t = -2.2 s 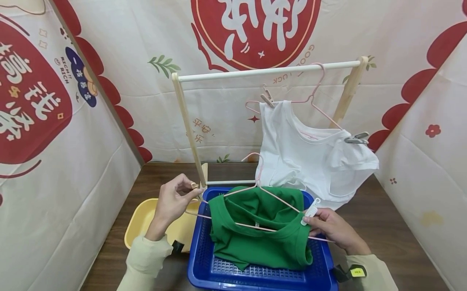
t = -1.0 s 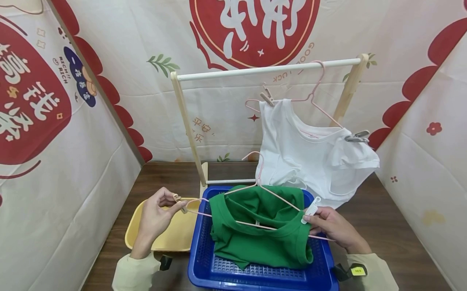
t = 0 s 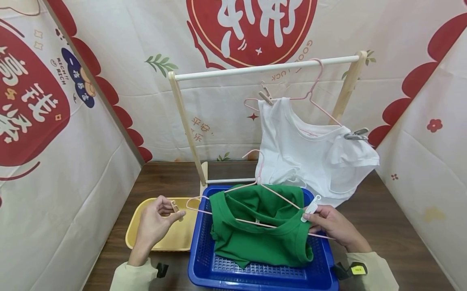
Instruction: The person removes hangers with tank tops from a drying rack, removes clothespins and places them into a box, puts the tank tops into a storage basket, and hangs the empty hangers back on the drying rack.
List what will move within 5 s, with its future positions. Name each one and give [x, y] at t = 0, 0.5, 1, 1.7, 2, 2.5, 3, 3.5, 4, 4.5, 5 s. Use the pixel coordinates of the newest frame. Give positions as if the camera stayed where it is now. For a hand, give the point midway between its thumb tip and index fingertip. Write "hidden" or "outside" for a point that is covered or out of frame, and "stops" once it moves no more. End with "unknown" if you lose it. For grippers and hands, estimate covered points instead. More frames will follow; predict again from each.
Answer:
beige clothespin: [177, 211] [178, 215] [178, 218] [180, 220] [179, 221] [178, 223] [180, 224] [179, 218] stops
left hand: [186, 211] [187, 214] [188, 215] [188, 219] [187, 221] [187, 222] [186, 222] [181, 210] [192, 199] [210, 203] [217, 211]

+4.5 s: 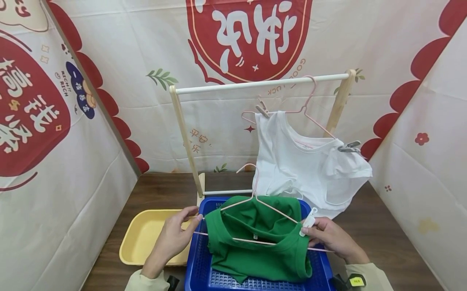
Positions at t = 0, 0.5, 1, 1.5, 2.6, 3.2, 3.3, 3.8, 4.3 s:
white clothespin: [309, 221] [308, 223] [307, 224] [307, 225] [302, 224] [301, 225] [301, 225] [299, 223] [299, 220]
pink wire hanger: [254, 214] [253, 218] [251, 222] [250, 223] [246, 225] stops
left hand: [208, 213] [215, 221] [221, 232] [219, 237] [213, 242] stops
right hand: [309, 230] [309, 232] [310, 234] [310, 235] [308, 226] [311, 220] [310, 220] [308, 221] [307, 218]

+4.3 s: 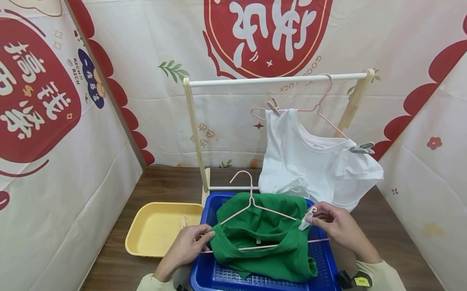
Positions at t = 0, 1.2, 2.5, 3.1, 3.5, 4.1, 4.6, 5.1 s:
white clothespin: [307, 219] [311, 214] [307, 198] [290, 190] [273, 194] [246, 197] [228, 202] [212, 212]
pink wire hanger: [252, 220] [252, 220] [252, 220] [252, 220] [252, 221] [251, 221] [252, 223] [254, 208]
right hand: [316, 218] [321, 210] [316, 197] [299, 193] [284, 195] [257, 198] [238, 205] [222, 213]

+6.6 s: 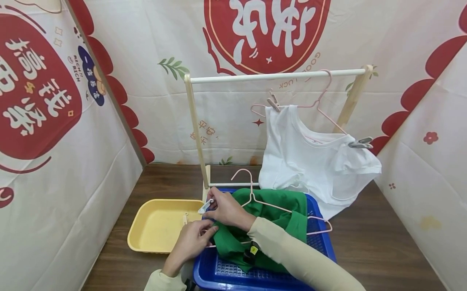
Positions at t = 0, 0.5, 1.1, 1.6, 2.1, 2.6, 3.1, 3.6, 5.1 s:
green tank top: [264, 225] [265, 223] [266, 223] [265, 223] [262, 237] [262, 235] [263, 233] [263, 232] [269, 233]
pink wire hanger: [254, 204] [254, 204] [253, 204] [254, 203] [252, 219] [252, 216] [253, 216] [255, 216] [272, 216]
right hand: [213, 209] [211, 209] [210, 208] [213, 205] [231, 200] [255, 197] [280, 191] [277, 200] [294, 214]

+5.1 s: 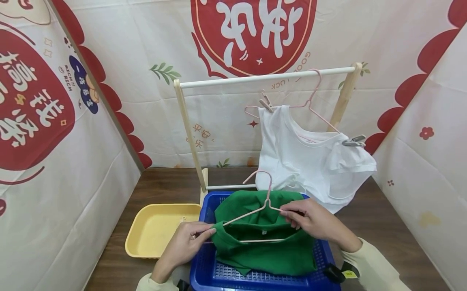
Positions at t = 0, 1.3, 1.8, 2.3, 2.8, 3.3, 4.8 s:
pink wire hanger: [266, 217] [291, 212] [291, 207] [282, 195] [276, 188] [275, 182] [280, 166]
left hand: [224, 230] [215, 225] [211, 222] [220, 229] [223, 238] [218, 232] [213, 217]
right hand: [288, 215] [318, 212] [319, 208] [303, 200] [294, 195] [295, 190] [295, 174]

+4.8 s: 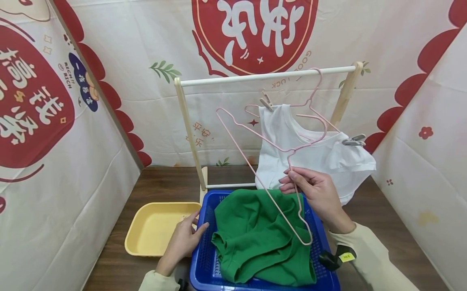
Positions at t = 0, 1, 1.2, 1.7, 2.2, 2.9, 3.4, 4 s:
pink wire hanger: [280, 165] [263, 157] [259, 156] [251, 146] [247, 139] [240, 137] [234, 138] [228, 140]
right hand: [295, 173] [274, 160] [267, 155] [255, 141] [251, 134] [245, 129] [238, 131] [232, 132]

